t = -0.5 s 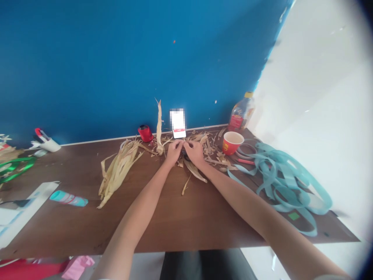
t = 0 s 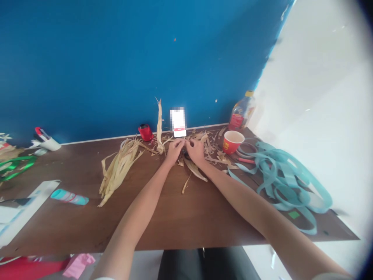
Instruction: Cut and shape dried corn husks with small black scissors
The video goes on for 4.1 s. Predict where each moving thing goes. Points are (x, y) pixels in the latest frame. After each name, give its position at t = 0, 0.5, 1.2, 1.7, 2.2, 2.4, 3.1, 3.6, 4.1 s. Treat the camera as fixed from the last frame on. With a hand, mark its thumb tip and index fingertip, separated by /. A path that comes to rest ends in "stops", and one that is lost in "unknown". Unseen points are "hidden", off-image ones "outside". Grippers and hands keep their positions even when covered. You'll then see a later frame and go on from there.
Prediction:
right hand: (188, 141)/(189, 148) (186, 142)/(184, 135) (187, 142)/(185, 142) (185, 143)/(185, 147) stops

